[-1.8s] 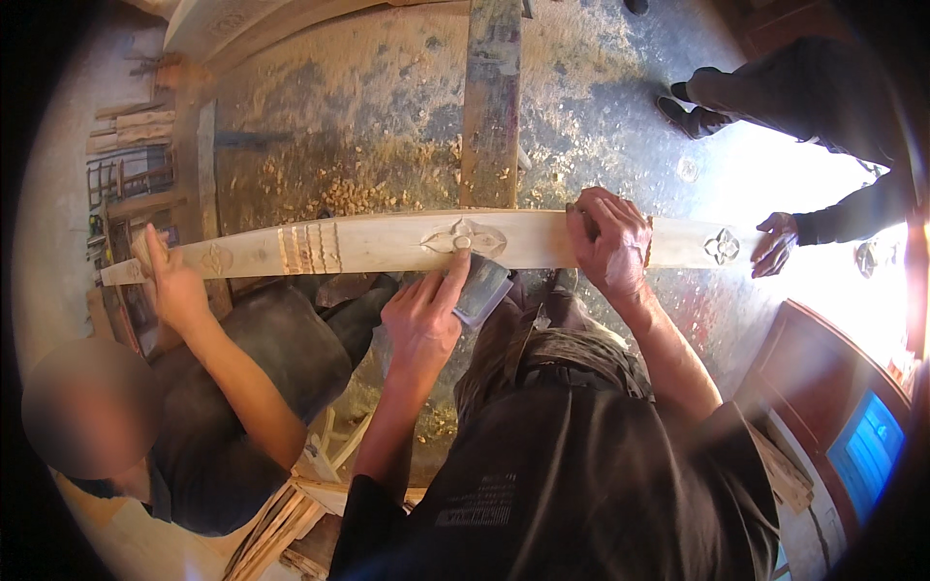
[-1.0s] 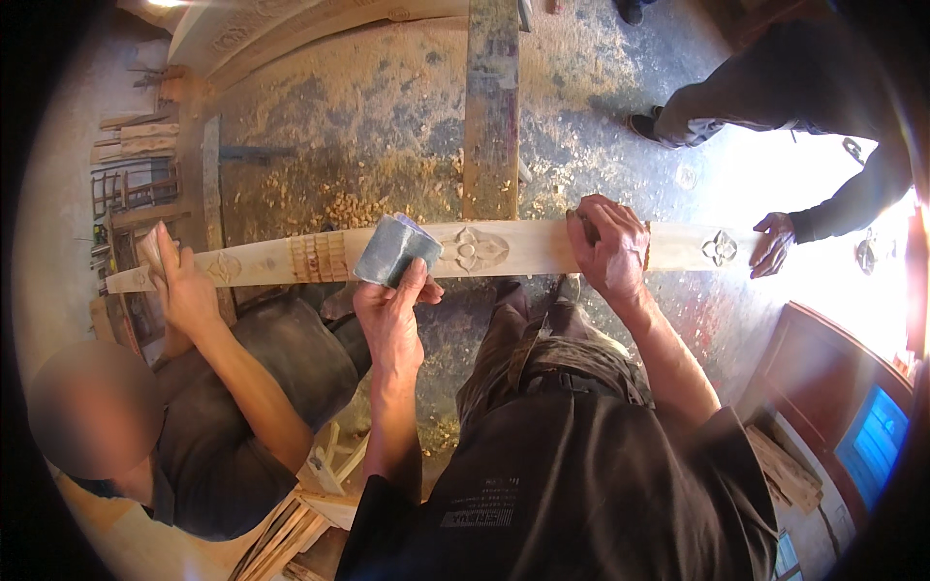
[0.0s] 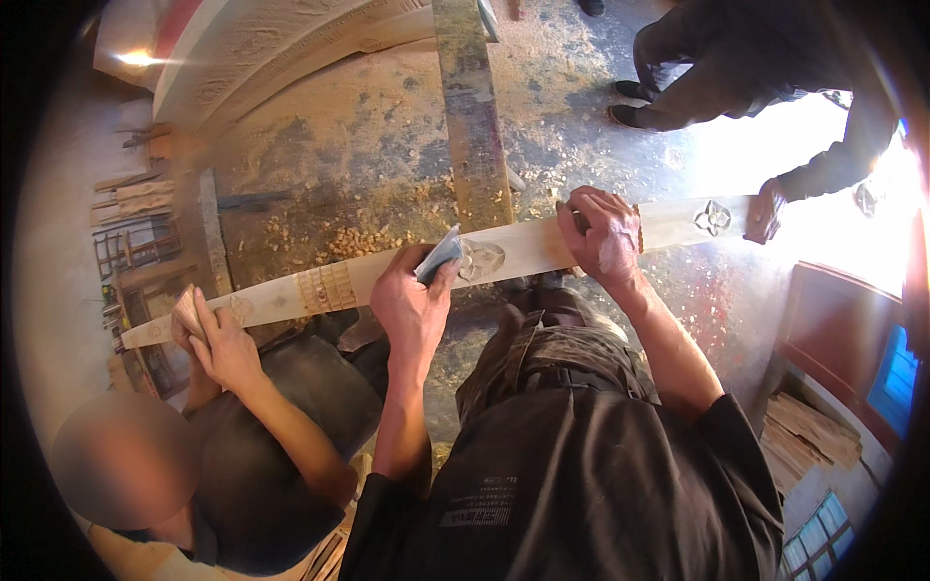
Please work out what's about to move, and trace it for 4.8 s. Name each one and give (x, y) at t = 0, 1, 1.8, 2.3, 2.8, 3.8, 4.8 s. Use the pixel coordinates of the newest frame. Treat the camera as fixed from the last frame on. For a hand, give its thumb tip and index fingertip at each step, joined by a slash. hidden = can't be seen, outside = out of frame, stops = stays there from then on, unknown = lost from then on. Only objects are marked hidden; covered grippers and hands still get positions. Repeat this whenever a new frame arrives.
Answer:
folded grey sandpaper: (439, 254) (444, 260) (441, 269) (444, 260) (443, 253) (411, 250) (439, 276)
left hand: (448, 258)/(436, 250) (451, 258)/(429, 263) (450, 259)/(434, 263) (453, 250)/(438, 253) (450, 250)/(436, 252) (431, 240)/(419, 244) (446, 265)/(430, 275)

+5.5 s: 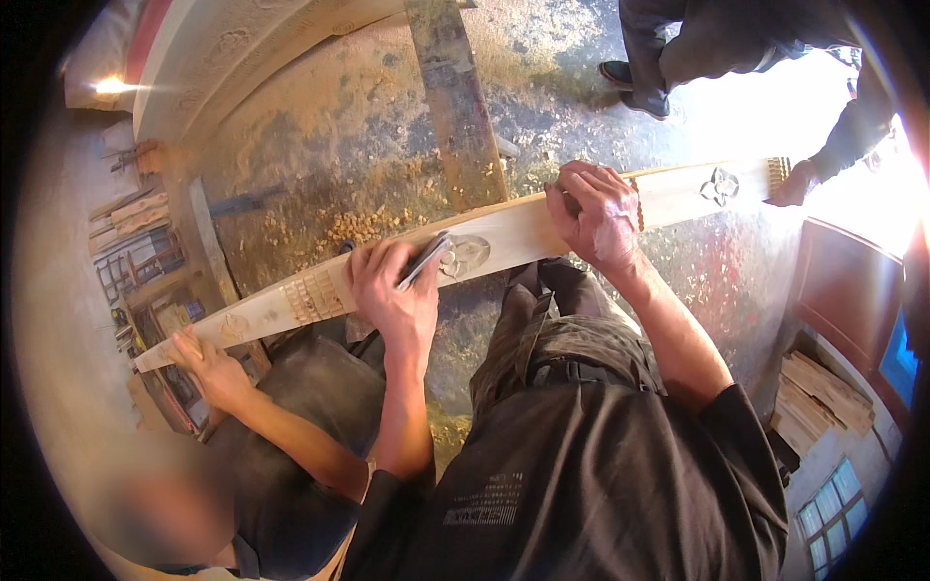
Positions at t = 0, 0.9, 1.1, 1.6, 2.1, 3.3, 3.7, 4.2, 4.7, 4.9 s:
folded grey sandpaper: (423, 260) (419, 299) (423, 291) (475, 296) (489, 289) (460, 299) (459, 294) (448, 289) (455, 290) (441, 289)
left hand: (439, 253)/(419, 258) (432, 287)/(423, 276) (441, 289)/(434, 275) (496, 308)/(496, 293) (453, 289)/(454, 282) (431, 313)/(444, 285) (381, 253)/(379, 240) (385, 222)/(378, 227) stops
right hand: (554, 189)/(566, 193) (554, 187)/(564, 188) (557, 185)/(564, 183) (492, 297)/(495, 270) (503, 284)/(508, 288) (490, 290)/(456, 261) (489, 288)/(454, 262) (484, 286)/(444, 259) (483, 287)/(453, 258) (473, 290)/(448, 257)

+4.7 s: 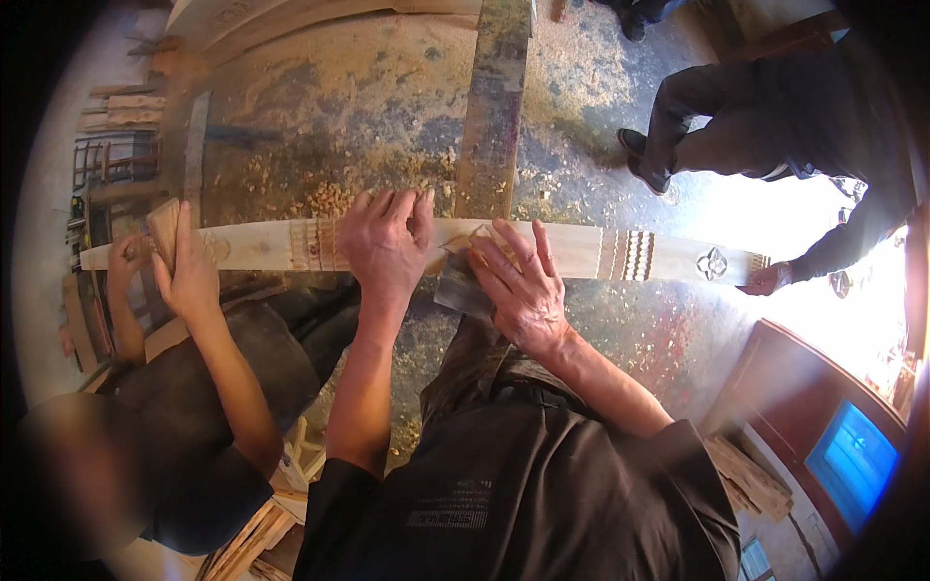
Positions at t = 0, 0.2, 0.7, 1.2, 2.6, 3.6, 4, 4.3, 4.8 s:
folded grey sandpaper: (464, 285) (450, 279) (445, 273) (455, 275) (468, 267) (478, 268) (511, 279) stops
right hand: (490, 289)/(472, 253) (480, 289)/(468, 250) (479, 285)/(465, 244) (481, 280)/(470, 242) (505, 278)/(482, 236) (504, 275)/(489, 229) (543, 277)/(505, 247) (542, 281)/(503, 251) (536, 274)/(502, 249)

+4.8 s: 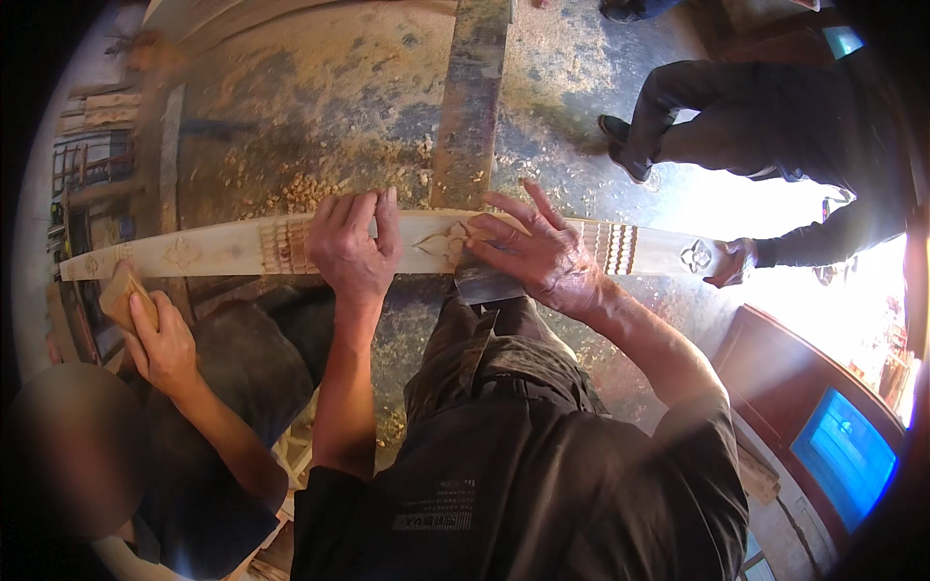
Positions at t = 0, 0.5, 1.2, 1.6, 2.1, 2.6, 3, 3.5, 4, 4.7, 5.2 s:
folded grey sandpaper: (487, 276) (493, 271) (493, 279) (487, 279) (498, 279) (493, 276) (477, 267) (510, 348) (514, 336) (452, 291) (447, 290)
right hand: (516, 269)/(479, 244) (518, 267)/(483, 239) (517, 274)/(482, 248) (515, 276)/(477, 247) (519, 271)/(483, 239) (513, 270)/(479, 238) (512, 271)/(479, 236) (532, 352)/(512, 321) (541, 341)/(520, 308) (483, 298)/(455, 256) (478, 292)/(450, 257)

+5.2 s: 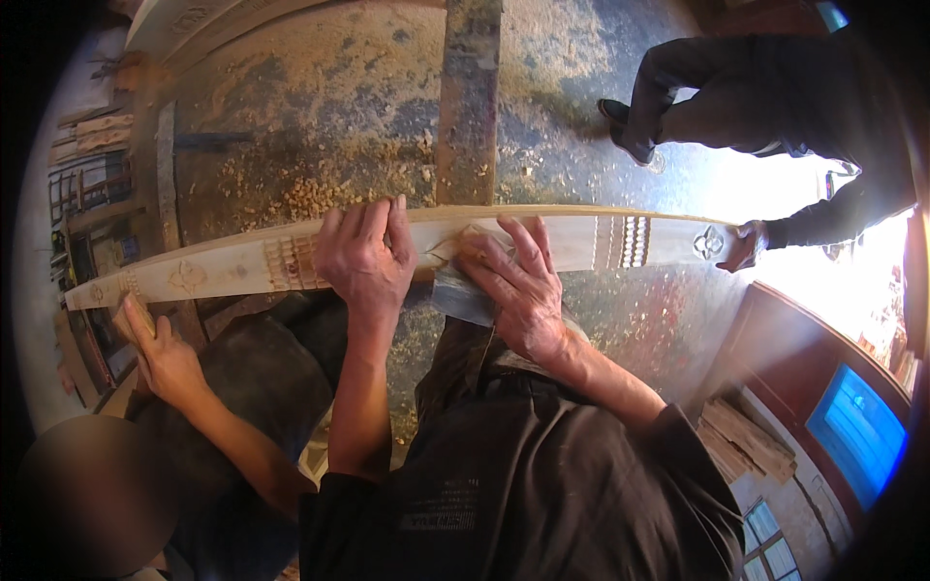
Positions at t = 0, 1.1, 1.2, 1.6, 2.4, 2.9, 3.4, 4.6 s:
folded grey sandpaper: (462, 293) (463, 295) (472, 300) (482, 310) (485, 332) (490, 341) (506, 318) (518, 312)
left hand: (397, 197)/(391, 210) (398, 198)/(392, 207) (398, 198)/(392, 207) (397, 198)/(391, 208) (413, 276)/(411, 261) (457, 334)/(495, 294) (468, 315)/(496, 297) (490, 304)/(504, 286)
right hand: (493, 293)/(463, 260) (498, 300)/(470, 262) (500, 302)/(475, 264) (511, 314)/(486, 281) (510, 338)/(484, 305) (509, 333)/(492, 305) (541, 297)/(530, 275) (561, 294)/(538, 269)

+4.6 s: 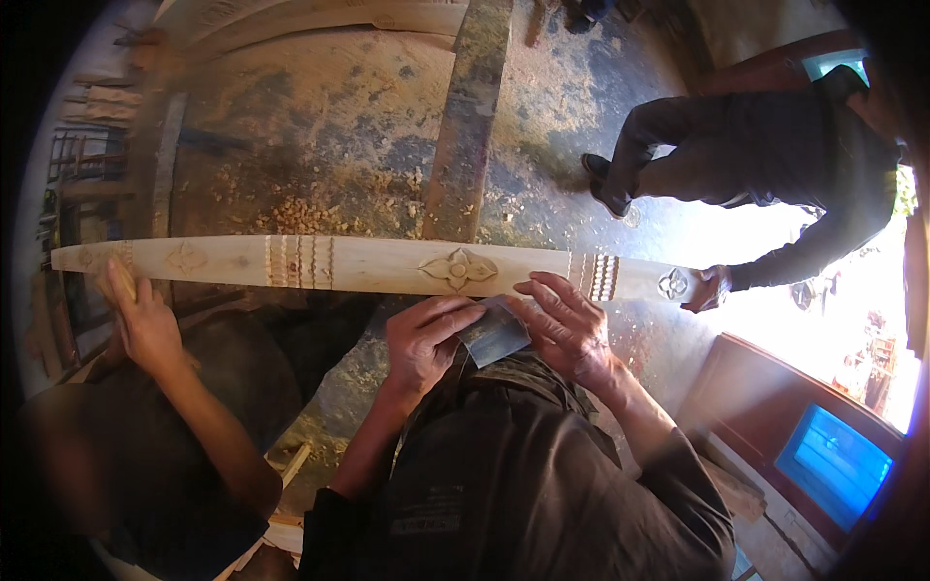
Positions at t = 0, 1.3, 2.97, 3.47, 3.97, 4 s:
folded grey sandpaper: (493, 333) (521, 322) (509, 304) (501, 301) (519, 292) (519, 293)
left hand: (467, 325)/(482, 307) (491, 302)/(501, 305) (402, 203)/(397, 202) (407, 207)/(396, 211) stops
right hand: (532, 320)/(514, 294) (516, 325)/(515, 293) (527, 306)/(502, 277) (508, 315)/(482, 288) (517, 311)/(498, 284) (516, 311)/(497, 285)

